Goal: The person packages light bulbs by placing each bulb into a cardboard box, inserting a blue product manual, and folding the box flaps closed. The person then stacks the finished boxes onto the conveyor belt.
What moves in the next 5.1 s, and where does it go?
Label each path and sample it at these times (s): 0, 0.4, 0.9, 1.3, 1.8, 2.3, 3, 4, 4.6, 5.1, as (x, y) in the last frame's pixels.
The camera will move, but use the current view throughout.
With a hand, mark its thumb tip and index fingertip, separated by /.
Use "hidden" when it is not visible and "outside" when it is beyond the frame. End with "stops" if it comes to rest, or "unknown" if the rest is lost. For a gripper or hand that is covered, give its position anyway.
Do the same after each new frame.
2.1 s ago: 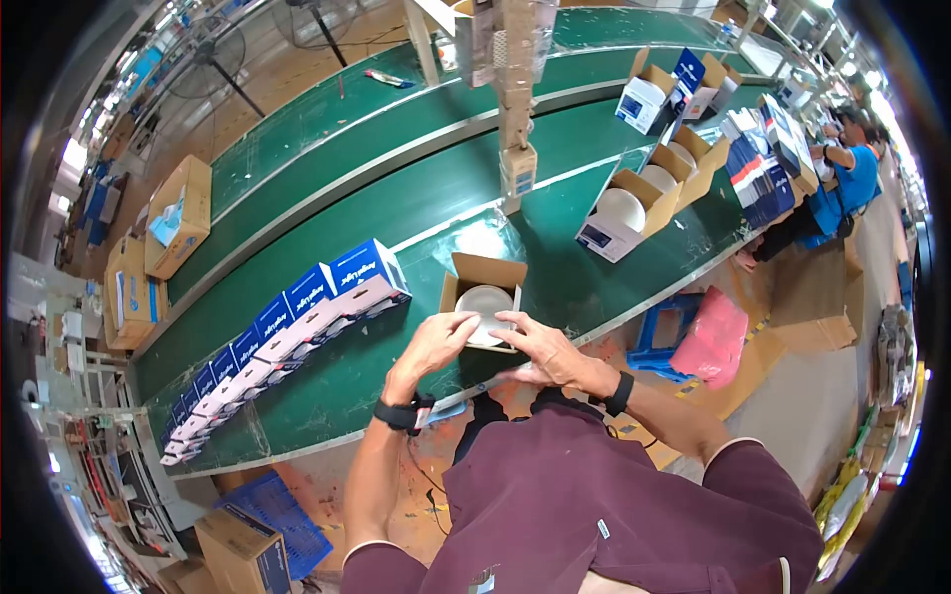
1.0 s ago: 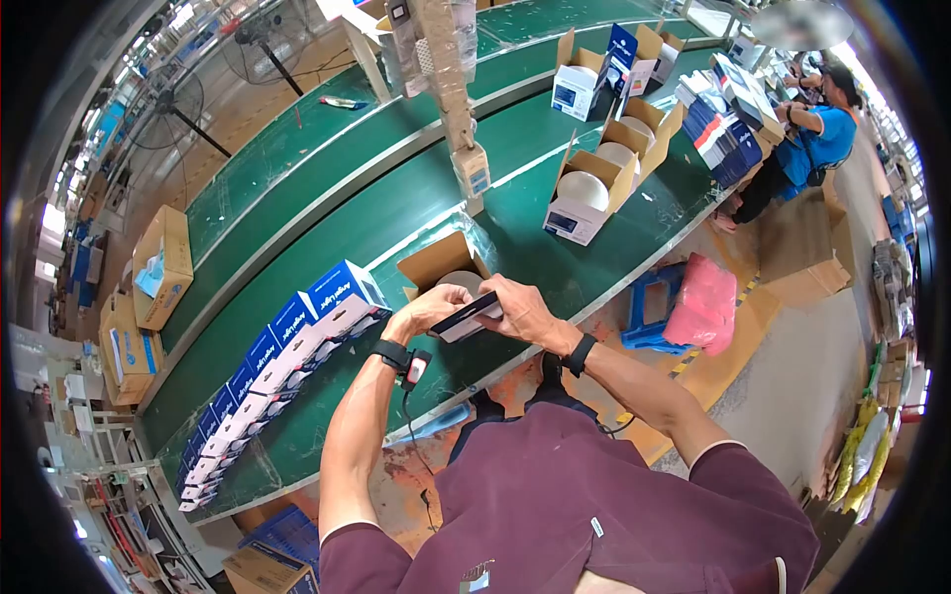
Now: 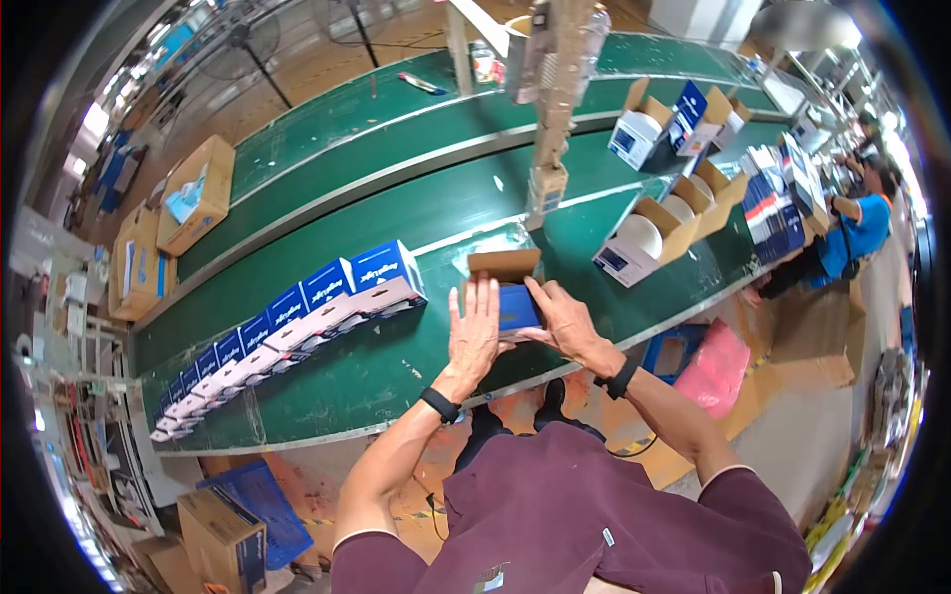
blue and white light bulb box: (504, 301) (503, 300) (502, 307) (501, 297) (499, 300) (494, 307) (497, 313) (501, 299) (422, 261) (388, 282)
left hand: (511, 346)/(493, 282) (507, 342)/(497, 329) (491, 343)/(485, 338) (496, 348)/(496, 329) (492, 346)/(505, 318) (487, 347)/(500, 319) (477, 348)/(488, 324) (492, 288)/(461, 270) (318, 331)/(298, 310) (278, 332)/(270, 314)
right hand: (521, 335)/(529, 279) (522, 337)/(521, 325) (526, 340)/(525, 334) (511, 307)/(512, 271) (517, 258)/(500, 256) (507, 334)/(482, 302) (534, 333)/(514, 324) (510, 297)/(523, 276) (432, 253)/(440, 241) (412, 272)/(418, 265)

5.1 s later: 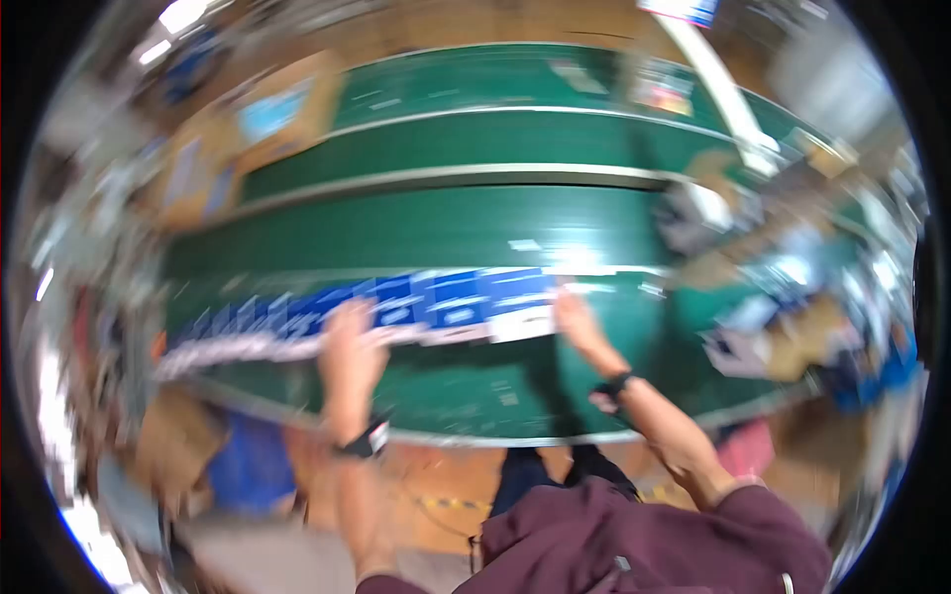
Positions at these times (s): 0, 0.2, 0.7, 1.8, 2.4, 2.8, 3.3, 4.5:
blue and white light bulb box: (695, 214) (695, 214) (686, 194) (662, 425) (656, 405) (639, 408) (643, 405) (635, 393)
left hand: (384, 332)/(378, 306) (556, 260)/(550, 224) (698, 220)/(691, 208) (656, 452)/(660, 428) (685, 397)/(680, 412) (667, 434)/(658, 428) (664, 412)/(661, 409) (641, 436)/(654, 397)
right hand: (551, 301)/(552, 291) (577, 325)/(585, 300) (662, 480)/(666, 474) (713, 368)/(712, 342) (674, 434)/(700, 403) (658, 435)/(681, 408) (658, 441)/(686, 407) (660, 418)/(662, 416)

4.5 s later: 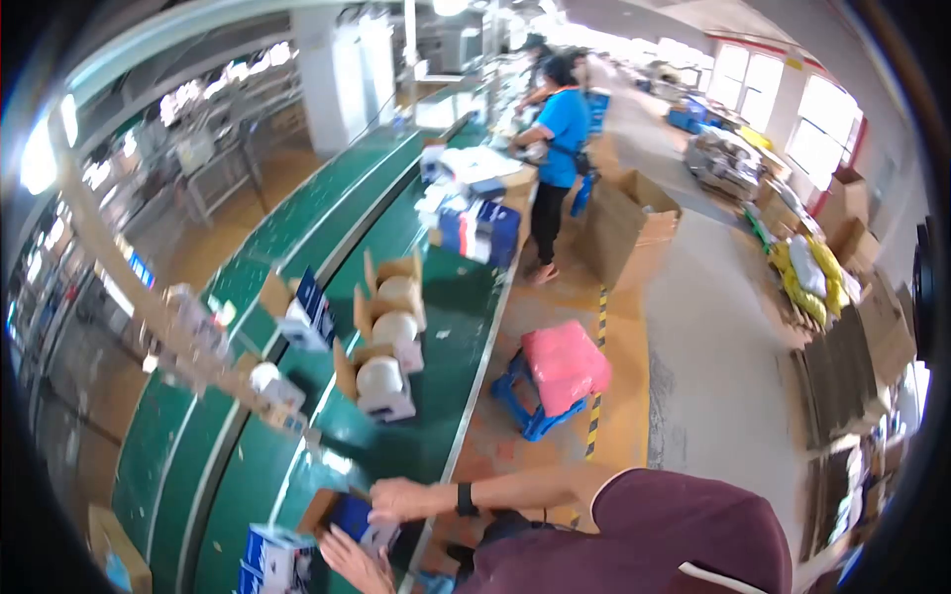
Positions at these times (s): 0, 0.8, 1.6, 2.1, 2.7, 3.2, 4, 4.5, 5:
blue and white light bulb box: (354, 524) (353, 520) (357, 526) (357, 522) (363, 528) (364, 528) (340, 519) (344, 516) (306, 506)
left hand: (378, 542)/(334, 526) (391, 549)/(378, 543) (380, 551)/(371, 550) (397, 548)/(375, 524) (391, 551)/(374, 530) (386, 556)/(369, 539) (368, 549)/(356, 536) (354, 537)/(337, 537) outside
right hand: (373, 519)/(384, 509) (398, 523)/(394, 522) (371, 511)/(355, 500) (355, 507)/(336, 483) (382, 537)/(355, 538) (396, 527)/(378, 532) (382, 511)/(341, 505) (347, 515)/(344, 491) (310, 504)/(313, 491)

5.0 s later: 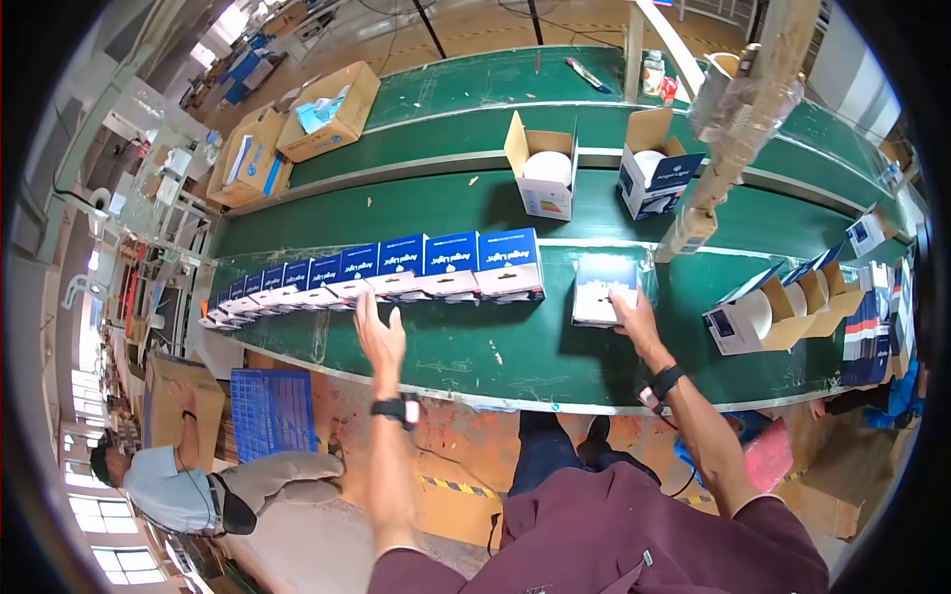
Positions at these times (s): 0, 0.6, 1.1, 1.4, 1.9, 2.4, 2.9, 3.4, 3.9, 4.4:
blue and white light bulb box: (510, 264) (539, 263) (470, 221) (399, 205) (337, 203) stops
blue and white light bulb box: (606, 290) (593, 262) (515, 231) (441, 206) (379, 194) stops
blue and white light bulb box: (545, 178) (545, 178) (545, 178) (545, 178) (511, 185) (488, 227) (551, 335) (564, 338) (545, 336) (542, 335)
blue and white light bulb box: (654, 175) (654, 175) (654, 175) (654, 175) (654, 175) (601, 194) (664, 298) (679, 307) stops
blue and white light bulb box: (452, 264) (481, 255) (428, 203) (366, 202) (307, 211) stops
blue and white light bulb box: (401, 266) (429, 247) (399, 187) (343, 194) (282, 217) stops
left hand: (401, 311)/(377, 290) (421, 271)/(434, 264) (381, 206)/(396, 197) (332, 210)/(341, 202) (472, 168)/(466, 162) (446, 217)/(447, 223) (523, 356)/(522, 362) (513, 312)/(498, 291) (550, 348)/(560, 349) (551, 358)/(552, 355)
right hand: (610, 293)/(617, 285) (598, 273)/(606, 265) (514, 248)/(538, 235) (439, 214)/(468, 204) (462, 237)/(475, 229) (609, 201)/(606, 201) (702, 336)/(702, 335) (599, 393)/(607, 348) (558, 359)/(576, 345) (549, 364)/(575, 345)

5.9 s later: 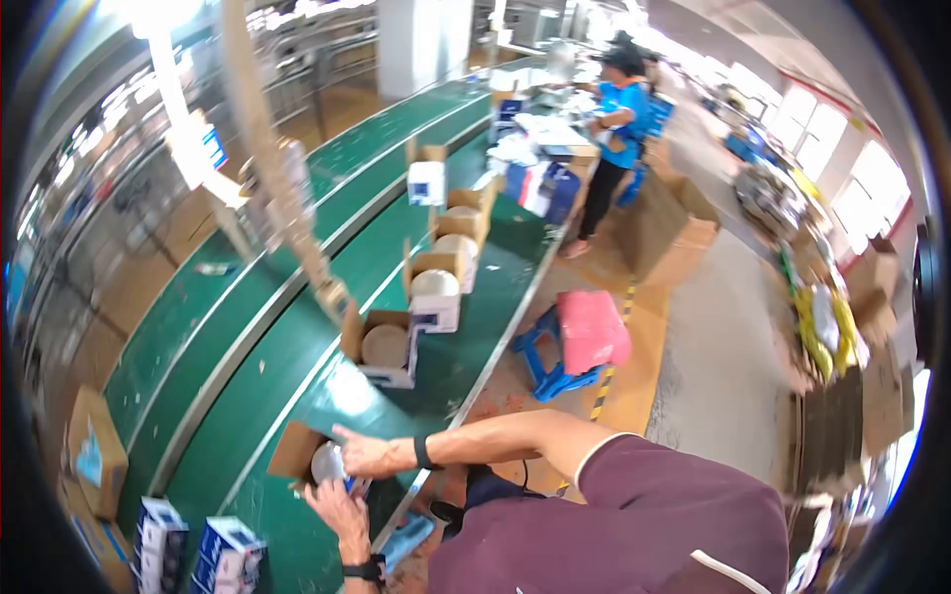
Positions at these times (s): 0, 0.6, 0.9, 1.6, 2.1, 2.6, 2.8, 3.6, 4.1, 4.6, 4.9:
blue and white light bulb box: (327, 465) (338, 462) (347, 462) (341, 467) (315, 465) (318, 474) (324, 471) (319, 464) (310, 465) (222, 462) (184, 457)
left hand: (354, 487)/(340, 476) (350, 499)/(348, 497) (363, 505)/(360, 487) (358, 493)/(351, 471) (361, 492)/(343, 469) (354, 503)/(332, 486) (362, 500)/(334, 482) (331, 473)/(320, 471) (304, 453)/(285, 457) (268, 466)/(232, 457) (202, 468)/(178, 460)
right hand: (361, 465)/(362, 463) (369, 487)/(375, 470) (346, 464)/(338, 431) (334, 484)/(342, 477) (345, 481)/(324, 477) (368, 470)/(354, 473) (389, 478)/(365, 477) (338, 450)/(340, 431) (338, 446)/(337, 425) (324, 450)/(334, 463) (370, 442)/(373, 440)

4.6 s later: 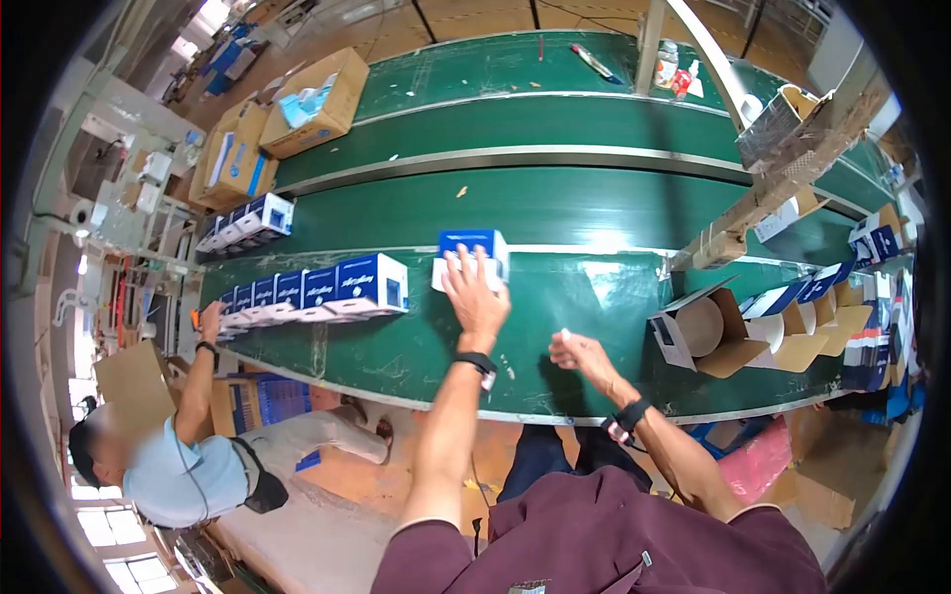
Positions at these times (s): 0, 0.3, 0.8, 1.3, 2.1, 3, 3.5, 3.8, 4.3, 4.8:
blue and white light bulb box: (471, 260) (425, 199) (372, 200) stops
blue and white light bulb box: (697, 330) (697, 330) (702, 326) (642, 318) (671, 352) (645, 348) (641, 346) stops
left hand: (499, 283)/(476, 245) (427, 212)/(409, 186) (558, 251)/(533, 213) (624, 325)/(605, 306) (649, 375)/(648, 327) (658, 364)/(651, 365) (649, 379)/(644, 374) (642, 383)/(640, 377) (678, 334)/(676, 332) (636, 401)/(653, 340)
right hand: (564, 331)/(552, 340) (604, 375)/(603, 368) (731, 346)/(753, 340) (707, 378)/(698, 363) (665, 382)/(662, 382) (661, 398)/(697, 351) (657, 391)/(674, 381) (651, 396)/(663, 382) (653, 393)/(663, 375) (652, 396)/(683, 349)

